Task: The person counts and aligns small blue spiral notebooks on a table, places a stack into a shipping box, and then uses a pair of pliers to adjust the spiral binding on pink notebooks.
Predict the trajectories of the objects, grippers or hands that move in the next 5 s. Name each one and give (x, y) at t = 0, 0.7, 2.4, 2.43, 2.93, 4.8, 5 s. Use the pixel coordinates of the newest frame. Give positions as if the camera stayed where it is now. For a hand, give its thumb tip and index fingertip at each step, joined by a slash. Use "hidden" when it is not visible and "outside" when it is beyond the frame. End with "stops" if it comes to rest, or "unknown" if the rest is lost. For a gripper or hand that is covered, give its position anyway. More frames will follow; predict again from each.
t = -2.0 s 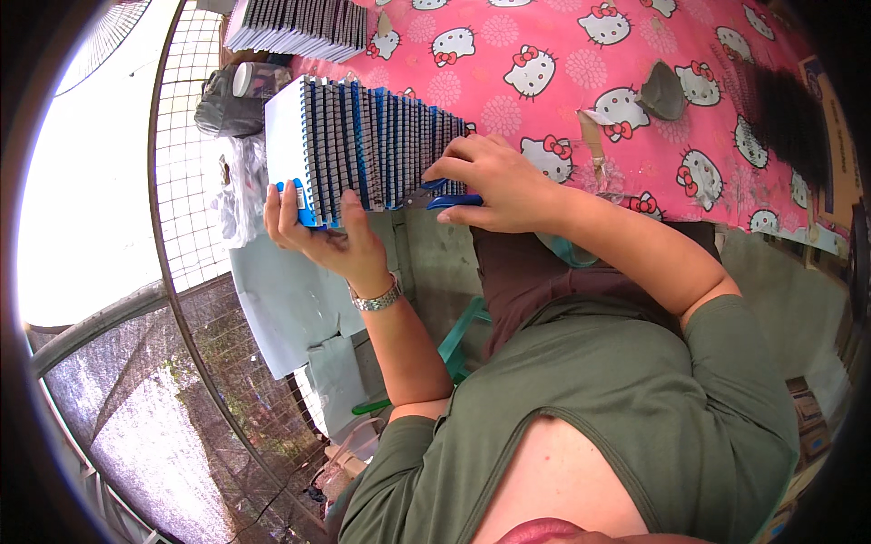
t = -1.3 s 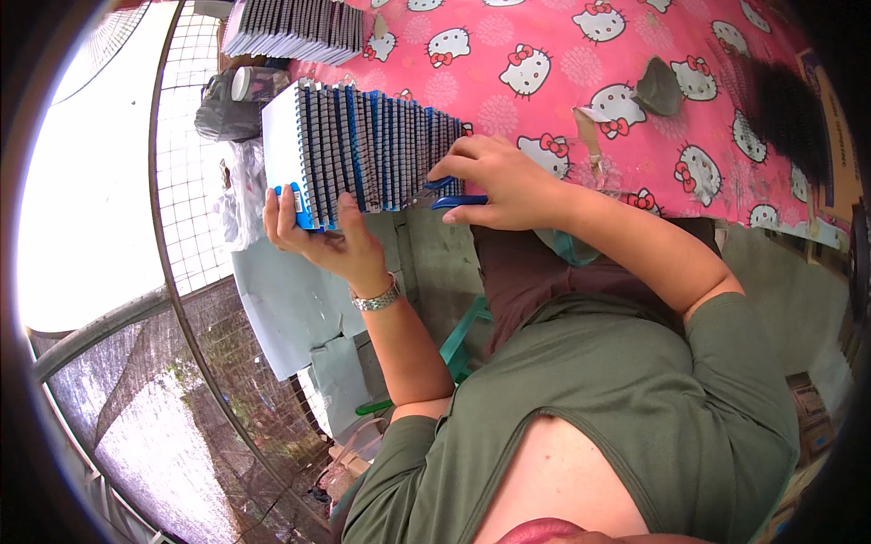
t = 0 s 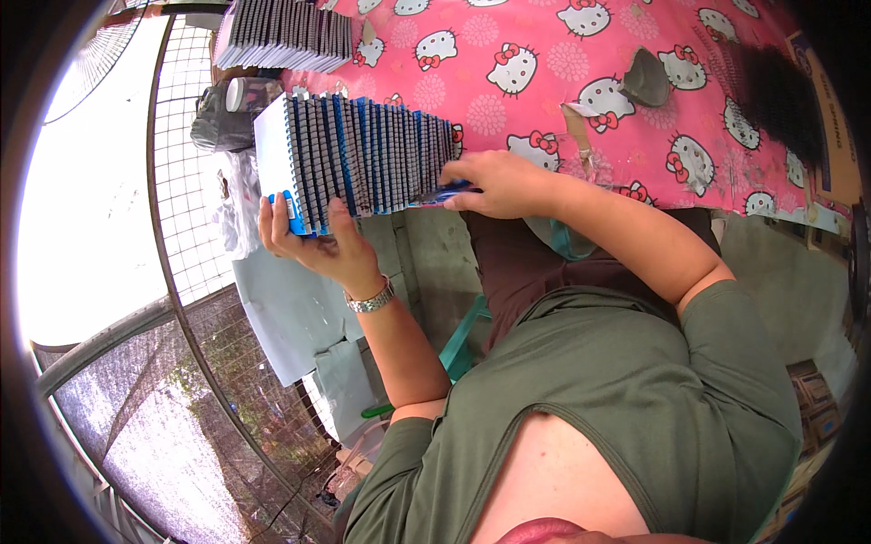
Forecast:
blue-handled pliers: (442, 194) (451, 191) (462, 188) (464, 185) (469, 184) hidden hidden
left hand: (331, 200)/(277, 198) (330, 201)/(275, 199) (333, 200)/(277, 197) (333, 200)/(277, 197) (332, 200)/(277, 196) (666, 197)/(705, 221) (648, 217)/(690, 241)
right hand: (452, 211)/(449, 191) (462, 206)/(456, 174) (467, 206)/(464, 183) (468, 205)/(464, 180) (471, 199)/(472, 173) unknown

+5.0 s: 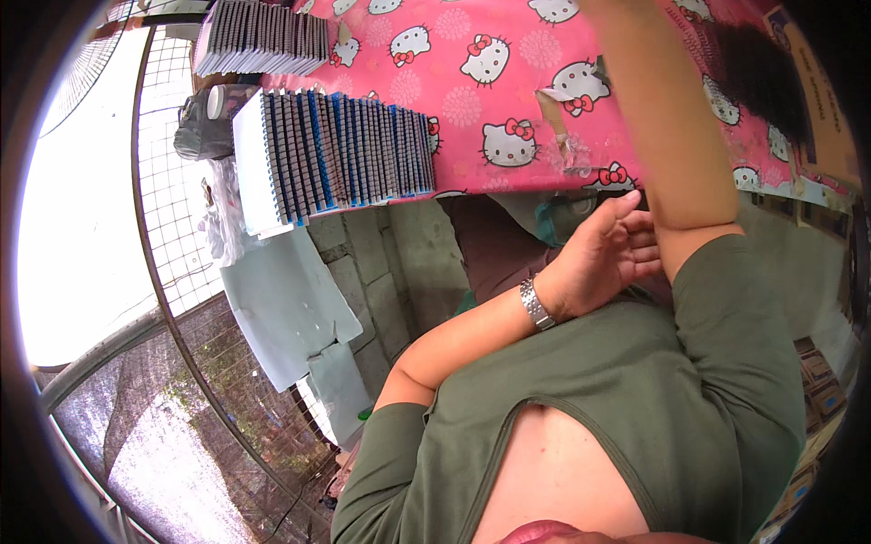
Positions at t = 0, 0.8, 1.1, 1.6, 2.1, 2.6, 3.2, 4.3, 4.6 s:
left hand: (627, 193)/(672, 216) (425, 193)/(425, 176) (412, 192)/(421, 178) (415, 188)/(426, 171) (418, 188)/(431, 173) (415, 189)/(424, 177) (415, 189)/(423, 178) (396, 260)/(405, 250) (378, 229)/(381, 216)
right hand: outside (471, 193)/(456, 164) (465, 190)/(453, 167) (458, 190)/(456, 167) (463, 185)/(461, 165) (464, 193)/(451, 170) (460, 190)/(452, 166) (470, 191)/(455, 167) (471, 192)/(458, 167)

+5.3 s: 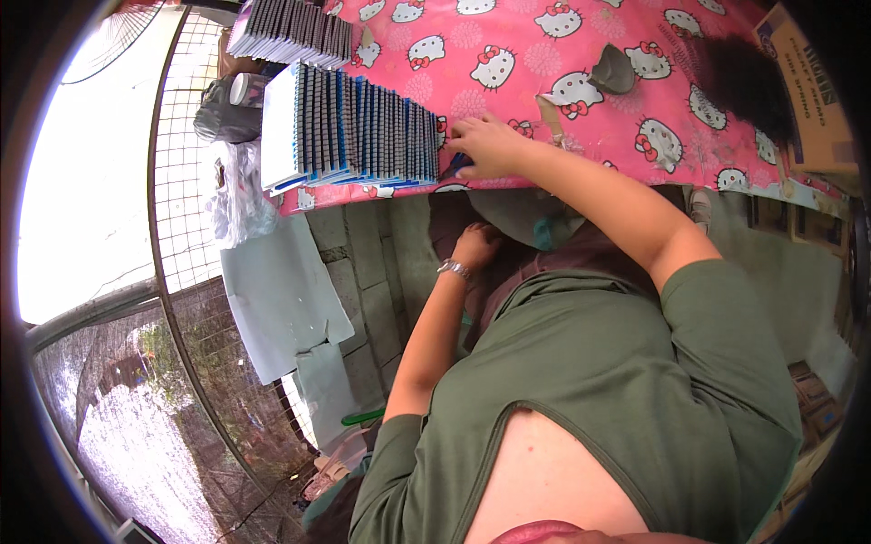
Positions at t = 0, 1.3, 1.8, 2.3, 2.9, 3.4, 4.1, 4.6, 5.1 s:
blue-handled pliers: (459, 162) (473, 172) (569, 114) (507, 133) (465, 75) (508, 80) (508, 80) (457, 56) (367, 109)
stack of blue spiral notebooks: (343, 131) (338, 135) (375, 114) (382, 110) (375, 115) (373, 114) (360, 114) stops
left hand: (498, 238)/(494, 228) (357, 181)/(375, 167) (458, 161)/(458, 144) (370, 167)/(403, 152) (375, 184)/(397, 169) (404, 142)/(394, 120) (293, 143)/(286, 110) (371, 164)/(361, 185) (352, 159)/(344, 170)
right hand: (461, 173)/(452, 148) (481, 184)/(472, 157) (583, 106)/(556, 106) (498, 128)/(492, 130) (460, 84)/(471, 82) (439, 140)/(447, 114) (382, 68)/(425, 18) (479, 78)/(452, 53) (397, 90)/(347, 77)

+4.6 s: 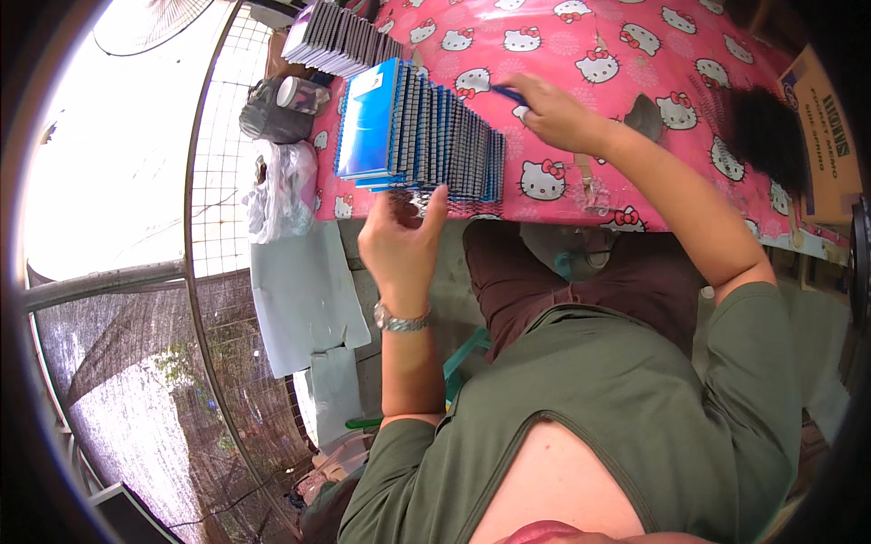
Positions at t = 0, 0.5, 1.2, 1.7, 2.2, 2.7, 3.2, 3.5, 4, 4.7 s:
blue-handled pliers: (508, 92) (427, 136) (444, 132) (447, 138) (444, 152) (450, 158) (451, 162) (456, 153) (458, 158) (477, 157)
bunch of black spiral coil offcuts: hidden hidden hidden hidden (397, 196) (403, 198) (418, 205) (405, 208) (410, 203) (420, 201)
left hand: (421, 184)/(409, 201) (405, 178)/(396, 186) (399, 181)/(404, 184) (396, 192)/(401, 190) (405, 193)/(406, 192) (421, 193)/(417, 193) (433, 192)/(422, 190) (414, 206)/(413, 198) (432, 193)/(428, 196) (434, 195)/(430, 197)
right hand: (525, 114)/(503, 88) (453, 120)/(410, 102) (470, 122)/(450, 99) (470, 119)/(464, 112) (478, 137)/(471, 125) (484, 142)/(477, 128) (471, 142)/(471, 134) (484, 137)/(480, 129) (490, 145)/(484, 133) (489, 139)/(488, 130)

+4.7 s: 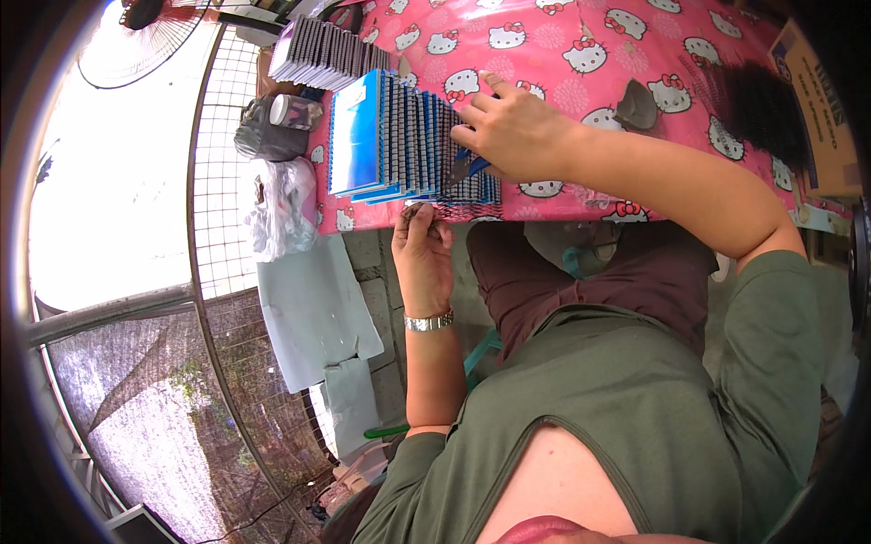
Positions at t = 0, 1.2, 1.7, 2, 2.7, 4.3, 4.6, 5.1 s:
blue-handled pliers: (467, 165) (461, 178) (464, 179) (471, 172) (474, 183) (488, 181) stops
bunch of black spiral coil offcuts: (415, 214) (428, 216) (431, 214) (431, 214) (437, 218) (449, 217) (453, 217) (458, 218)
left hand: (428, 206)/(425, 208) (451, 207)/(441, 209) (451, 208)/(444, 207) (449, 208)/(442, 206) (455, 211)/(446, 208) (468, 209)/(458, 210) (473, 210)/(464, 211) (476, 210)/(465, 209)
right hand: (477, 145)/(476, 136) (482, 160)/(486, 154) (486, 162)/(486, 157) (484, 153)/(486, 147) (492, 166)/(494, 161) (505, 170)/(507, 167) stops

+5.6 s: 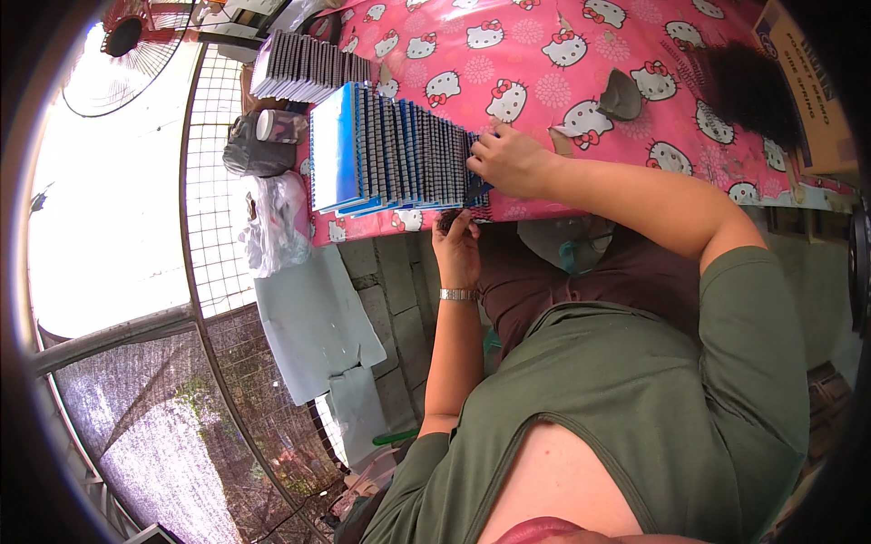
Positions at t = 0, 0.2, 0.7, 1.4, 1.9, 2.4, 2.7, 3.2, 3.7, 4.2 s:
blue-handled pliers: (479, 186) (477, 188) (479, 191) (495, 185) (500, 181) (495, 187) (494, 189) (502, 182) (505, 187) (518, 180)
bunch of black spiral coil offcuts: (449, 220) (447, 222) (451, 220) (462, 224) (464, 224) (469, 220) (467, 222) (466, 227) (477, 221) (482, 225)
left hand: (465, 212)/(455, 212) (463, 214)/(455, 214) (470, 212)/(459, 211) (478, 214)/(469, 214) (482, 215)/(472, 215) (489, 211)/(477, 210) (487, 213)/(476, 212) (483, 214)/(472, 216) (493, 209)/(484, 215) (492, 218)/(487, 216)
right hand: (488, 170)/(489, 162) (496, 176)/(499, 171) (498, 178)/(502, 174) (503, 170)/(503, 165) (512, 173)/(512, 166) (506, 175)/(505, 167) (508, 177)/(505, 171) (512, 170)/(514, 166) (514, 175)/(518, 171) (531, 178)/(527, 165)

